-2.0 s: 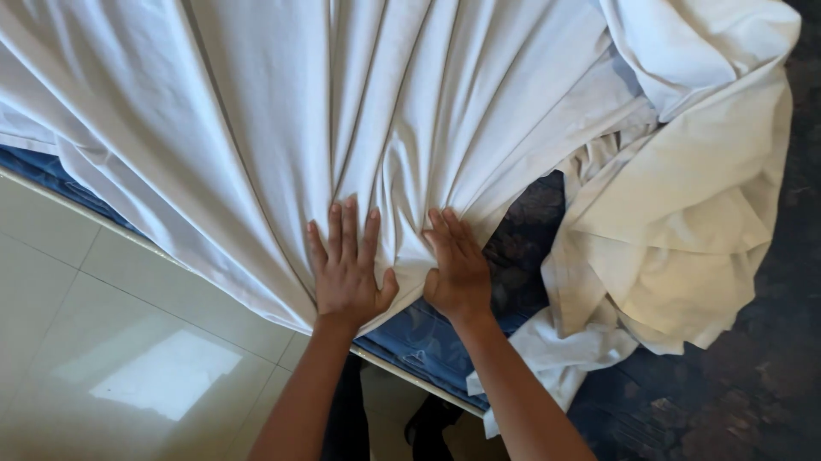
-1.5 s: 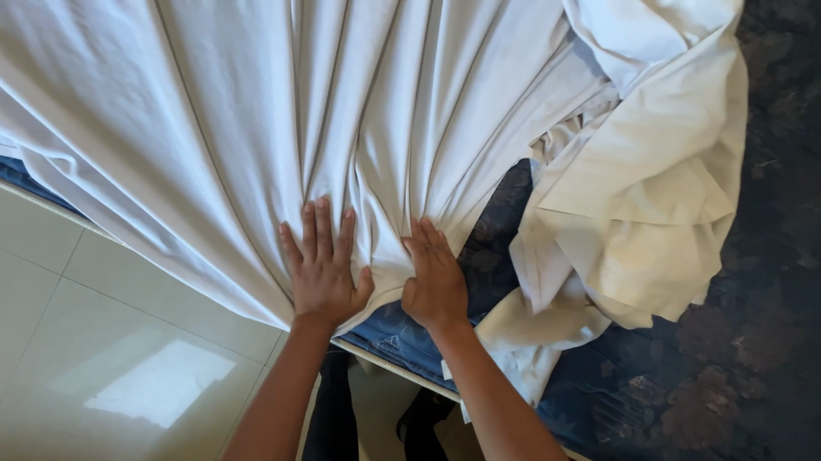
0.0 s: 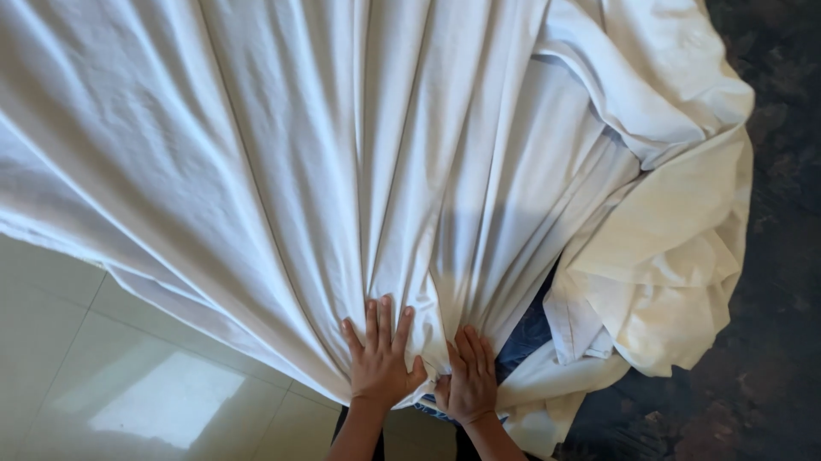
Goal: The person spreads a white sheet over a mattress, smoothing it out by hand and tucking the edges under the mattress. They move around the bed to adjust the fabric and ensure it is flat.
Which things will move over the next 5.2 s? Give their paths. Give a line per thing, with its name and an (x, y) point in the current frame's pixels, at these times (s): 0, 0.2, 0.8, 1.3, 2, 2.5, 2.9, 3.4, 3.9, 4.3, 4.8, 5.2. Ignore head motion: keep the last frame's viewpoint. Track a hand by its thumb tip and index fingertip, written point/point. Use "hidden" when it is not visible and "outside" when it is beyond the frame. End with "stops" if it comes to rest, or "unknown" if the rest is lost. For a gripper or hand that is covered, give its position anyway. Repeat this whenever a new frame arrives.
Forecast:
white bed sheet: (366, 160) (366, 169) (466, 190) (522, 197) (509, 168) (607, 143) (655, 128) (672, 128) (637, 123) (600, 121) (570, 145) (566, 151)
left hand: (416, 357)/(405, 307) (417, 354)/(404, 303) (505, 331)/(471, 297) (676, 293)/(662, 250) (641, 290)/(631, 257) (795, 231)/(763, 214) (819, 194)/(788, 167) (809, 191)/(784, 168) outside/(810, 172) (730, 272)/(761, 251) (644, 230)/(648, 201) (648, 229)/(649, 198)
right hand: (446, 373)/(449, 342) (446, 372)/(450, 340) (559, 359)/(566, 328) (658, 317)/(680, 288) (660, 306)/(654, 296) outside/(817, 232) outside (819, 187)/outside outside outside (679, 208)/(667, 190) (672, 209)/(666, 184)

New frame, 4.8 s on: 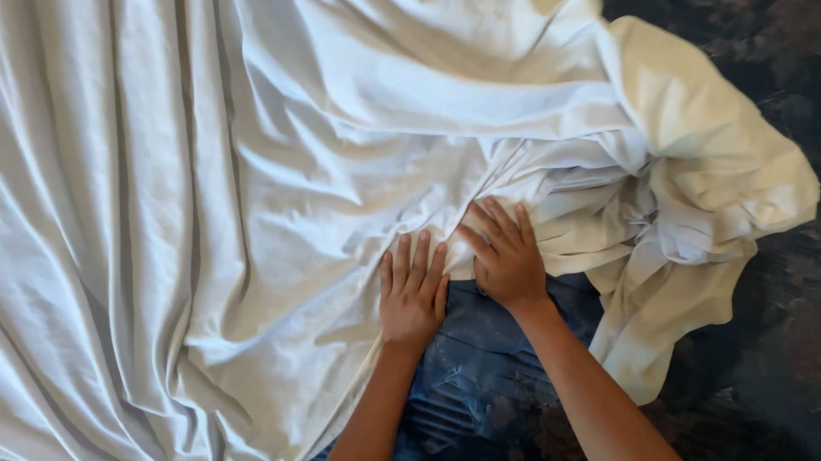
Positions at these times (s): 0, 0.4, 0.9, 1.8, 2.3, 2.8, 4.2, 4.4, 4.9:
white bed sheet: (321, 199) (327, 203) (317, 234) (309, 273) (312, 269) (339, 301) (363, 291) (363, 288) (379, 285)
left hand: (443, 278)/(438, 246) (450, 276)/(438, 242) (444, 285)/(448, 247) (464, 445)/(481, 415) outside outside outside/(543, 449) outside outside
right hand: (480, 248)/(459, 228) (474, 248)/(462, 220) (490, 257)/(475, 229) (501, 442)/(497, 411) outside outside/(550, 447) (591, 458)/(575, 442) outside outside

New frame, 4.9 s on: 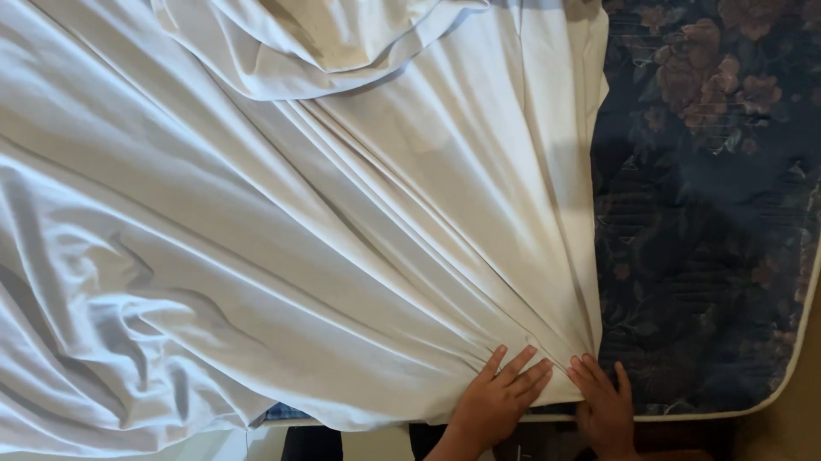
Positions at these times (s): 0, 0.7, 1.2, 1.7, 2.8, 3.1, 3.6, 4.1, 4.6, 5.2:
white bed sheet: (301, 205) (255, 211) (159, 231) (163, 246) (252, 252) (284, 248) (270, 271) (298, 274) (343, 271) (351, 241)
left hand: (528, 397)/(548, 371) (407, 348)/(419, 313) (240, 368)/(218, 331) (244, 386)/(212, 340) (269, 457)/(279, 416) (277, 456)/(286, 415) (375, 415)/(351, 372) (462, 407)/(448, 355) (522, 370)/(498, 309) (510, 361)/(494, 313)
right hand: (591, 393)/(571, 367) (435, 347)/(430, 327) (240, 353)/(230, 332) (244, 348)/(236, 326) (351, 425)/(322, 408) (358, 437)/(330, 417) (425, 400)/(406, 372) (533, 362)/(540, 325) (540, 348)/(551, 313) (536, 343)/(546, 309)

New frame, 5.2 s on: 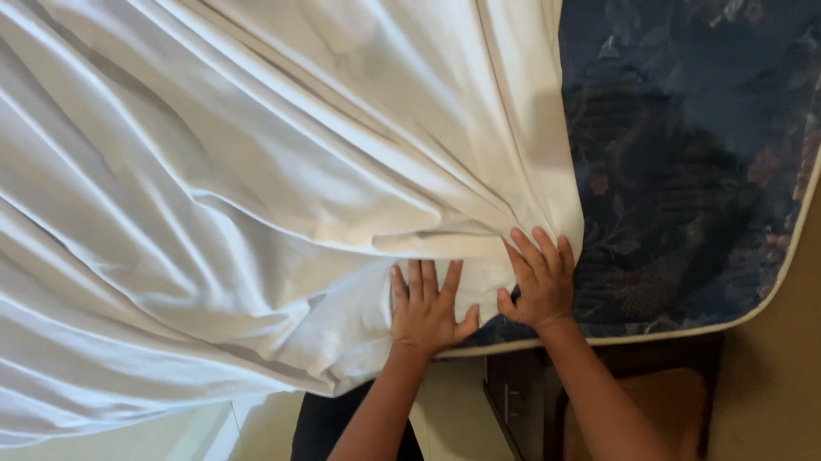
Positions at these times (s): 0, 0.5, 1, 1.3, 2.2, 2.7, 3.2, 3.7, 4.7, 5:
white bed sheet: (276, 192) (267, 182) (273, 208) (315, 254) (329, 250) (355, 229) (305, 209) outside outside outside
left hand: (475, 306)/(453, 257) (471, 310)/(454, 264) (476, 308)/(458, 261) (486, 305)/(457, 261) (515, 350)/(531, 318) (539, 371)/(565, 340) (563, 390)/(559, 345) (554, 402)/(540, 360) unknown
right hand: (499, 284)/(509, 246) (497, 285)/(507, 247) (505, 289)/(515, 250) (505, 297)/(514, 255) (632, 290)/(607, 267) (683, 334)/(659, 319) (680, 353)/(658, 319) (759, 363)/(738, 298) unknown

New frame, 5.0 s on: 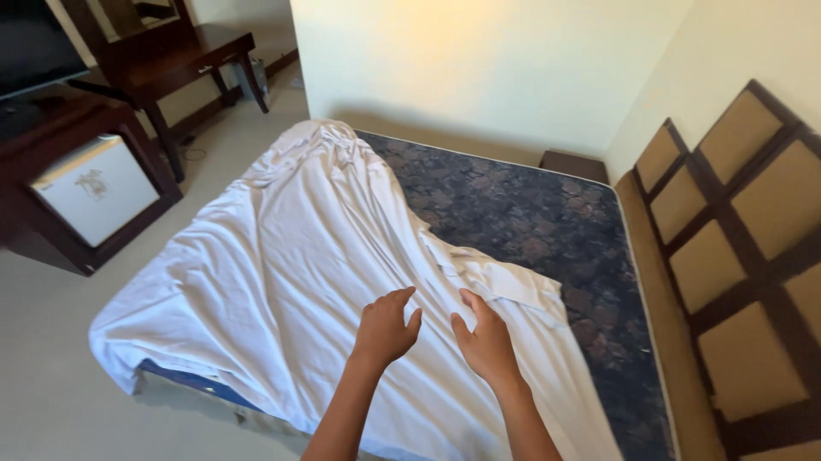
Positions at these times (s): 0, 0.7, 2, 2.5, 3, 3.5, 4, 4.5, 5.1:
left hand: (419, 313)/(412, 291) (252, 292)/(243, 276) (238, 254)/(243, 243) (285, 279)/(293, 265) (311, 279)/(327, 267) (293, 321)/(316, 314) (227, 385)/(258, 372) (146, 384)/(180, 371) (122, 279)/(147, 266)
right hand: (453, 316)/(462, 290) (292, 276)/(298, 253) (256, 250)/(266, 235) (310, 282)/(323, 270) (325, 292)/(345, 284) (289, 347)/(313, 340) (242, 428)/(272, 421) (147, 411)/(184, 400) (128, 302)/(158, 298)

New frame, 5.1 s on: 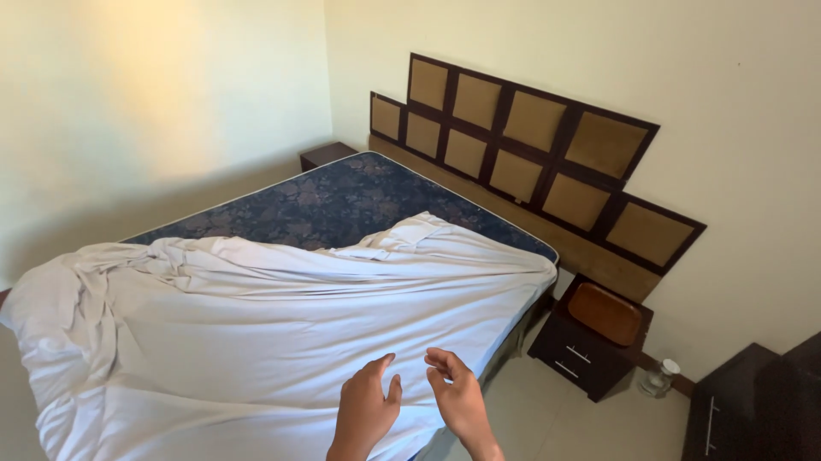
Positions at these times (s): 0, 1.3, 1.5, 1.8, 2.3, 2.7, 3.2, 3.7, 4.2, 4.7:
left hand: (398, 378)/(391, 356) outside outside outside outside outside outside outside outside outside
right hand: (433, 371)/(431, 353) outside outside outside outside outside outside outside/(15, 393) outside outside

